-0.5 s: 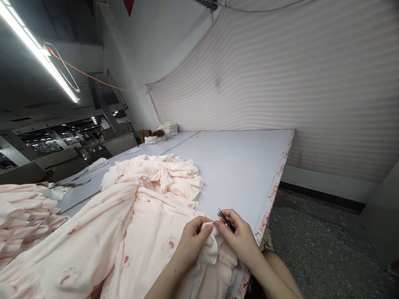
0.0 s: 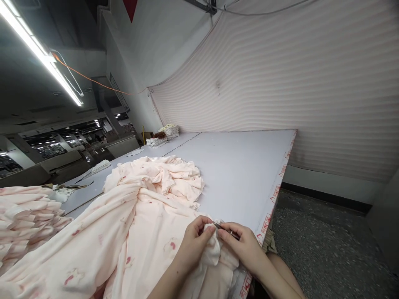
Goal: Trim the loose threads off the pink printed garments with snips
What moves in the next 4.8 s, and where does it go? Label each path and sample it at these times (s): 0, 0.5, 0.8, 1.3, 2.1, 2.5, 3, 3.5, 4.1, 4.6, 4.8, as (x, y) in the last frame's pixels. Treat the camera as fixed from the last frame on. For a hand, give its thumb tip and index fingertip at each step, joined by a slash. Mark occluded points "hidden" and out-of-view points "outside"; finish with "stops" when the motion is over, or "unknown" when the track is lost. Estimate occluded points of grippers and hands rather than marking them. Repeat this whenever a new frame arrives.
black thread snips: (226, 230) (244, 232) (227, 221) (206, 240) (213, 229) (209, 244) (206, 243) (206, 224) (204, 233) stops
pink printed garment: (170, 244) (162, 237) (167, 243) (163, 255) (158, 254) (155, 256) (154, 257) (155, 254) stops
left hand: (214, 225)/(213, 227) (153, 182)/(157, 190) (206, 237)/(205, 232) (174, 215)/(175, 215) (192, 249)/(194, 238) (182, 244)/(188, 241) (182, 244)/(189, 240) (186, 240)/(191, 238) (186, 235)/(187, 238) (188, 238)/(190, 234) (191, 236)/(193, 241)
right hand: (218, 229)/(215, 230) (235, 232)/(234, 230) (222, 223)/(222, 226) (202, 240)/(200, 229) (204, 229)/(204, 238) (203, 248)/(198, 239) (205, 246)/(197, 240) (202, 226)/(200, 228) (196, 229)/(193, 232) (194, 230)/(192, 238) (196, 229)/(195, 235)

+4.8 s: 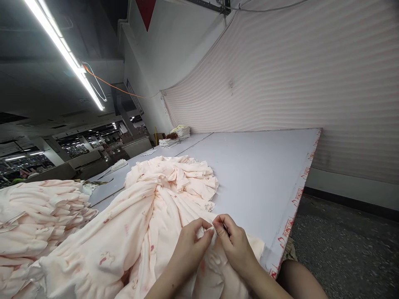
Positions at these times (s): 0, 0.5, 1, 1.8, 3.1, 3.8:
black thread snips: (225, 229) (227, 232) (240, 228) (258, 243) (238, 255) (238, 250)
pink printed garment: (178, 241) (179, 241) (188, 241) (201, 242) (179, 253) (179, 249)
right hand: (217, 223)/(216, 230) (217, 231)/(212, 233) (235, 229)/(234, 231) (249, 240)/(245, 238) (229, 254)/(224, 257) (229, 252)/(224, 251)

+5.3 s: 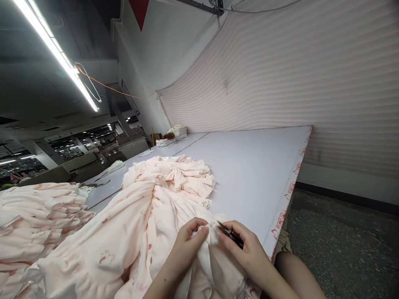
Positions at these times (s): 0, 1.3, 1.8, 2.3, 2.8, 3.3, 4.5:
black thread snips: (230, 234) (241, 211) (243, 233) (232, 206) (219, 216) (222, 223) (215, 223)
pink printed garment: (176, 241) (166, 243) (151, 246) (162, 249) (172, 240) (170, 240) (168, 241)
left hand: (208, 228)/(210, 230) (140, 195)/(136, 198) (101, 186)/(105, 197) unknown
right hand: (219, 233)/(217, 232) (238, 211)/(234, 213) (239, 240)/(228, 230) (221, 205)/(226, 215) (212, 216)/(208, 211) (216, 225)/(217, 227) (205, 220)/(206, 223)

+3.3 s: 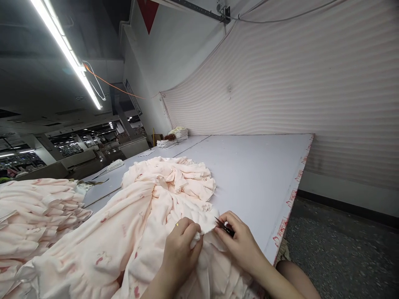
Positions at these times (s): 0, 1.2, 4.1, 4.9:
black thread snips: (226, 228) (218, 227) hidden (247, 247)
pink printed garment: (171, 243) (167, 243) (95, 247) (124, 230)
pink printed garment: hidden hidden (169, 259) (183, 241)
left hand: (198, 235)/(202, 237) (202, 225)/(202, 228) (112, 213)/(116, 205) (218, 240)/(223, 239)
right hand: (219, 229)/(220, 231) (208, 224)/(208, 227) unknown

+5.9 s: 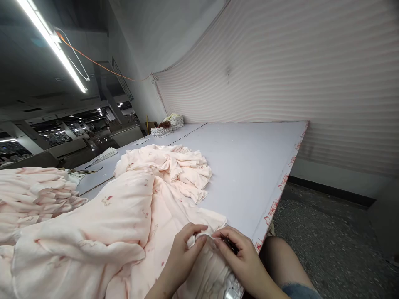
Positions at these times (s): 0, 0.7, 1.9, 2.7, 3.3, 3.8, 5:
black thread snips: (229, 243) (217, 235) (234, 226) (216, 232) (226, 213) (219, 230) (170, 289)
pink printed garment: (176, 234) (171, 237) (167, 245) (137, 246) (161, 258) (141, 238) hidden
left hand: (204, 237)/(207, 234) (202, 230)/(205, 228) (154, 193)/(159, 195) (72, 187)/(70, 188) (173, 223)/(174, 223) (111, 193)/(120, 190) unknown
right hand: (216, 239)/(212, 240) (211, 236)/(205, 224) (228, 227)/(228, 229) (213, 234)/(211, 229) (219, 215)/(217, 218) (209, 233)/(205, 229) outside/(161, 288)

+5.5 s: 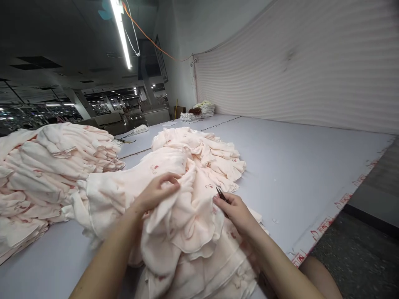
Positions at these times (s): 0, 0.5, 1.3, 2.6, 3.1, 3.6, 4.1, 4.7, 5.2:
black thread snips: (221, 195) (216, 228) (221, 211) (220, 212) (227, 218) (265, 228) (291, 217) (265, 211) (260, 215)
pink printed garment: (182, 220) (194, 216) (201, 208) (205, 214) (106, 219) (133, 193) (184, 169) stops
pink printed garment: hidden hidden hidden hidden (201, 220) (201, 220) (201, 201) (200, 204) (198, 211)
left hand: (180, 185)/(180, 177) (201, 193)/(204, 190) (207, 205)/(208, 210) (207, 204)/(207, 208) (89, 193)/(83, 199) (169, 228)/(172, 221) (256, 200)/(254, 202) (243, 204)/(244, 209) (242, 217)/(241, 216)
right hand: (213, 197)/(216, 208) (208, 224)/(208, 226) (214, 208)/(212, 209) (215, 212)/(211, 214) (227, 220)/(220, 214) (256, 223)/(250, 219) (284, 211)/(275, 208) (257, 209)/(257, 198) (253, 213)/(251, 211)

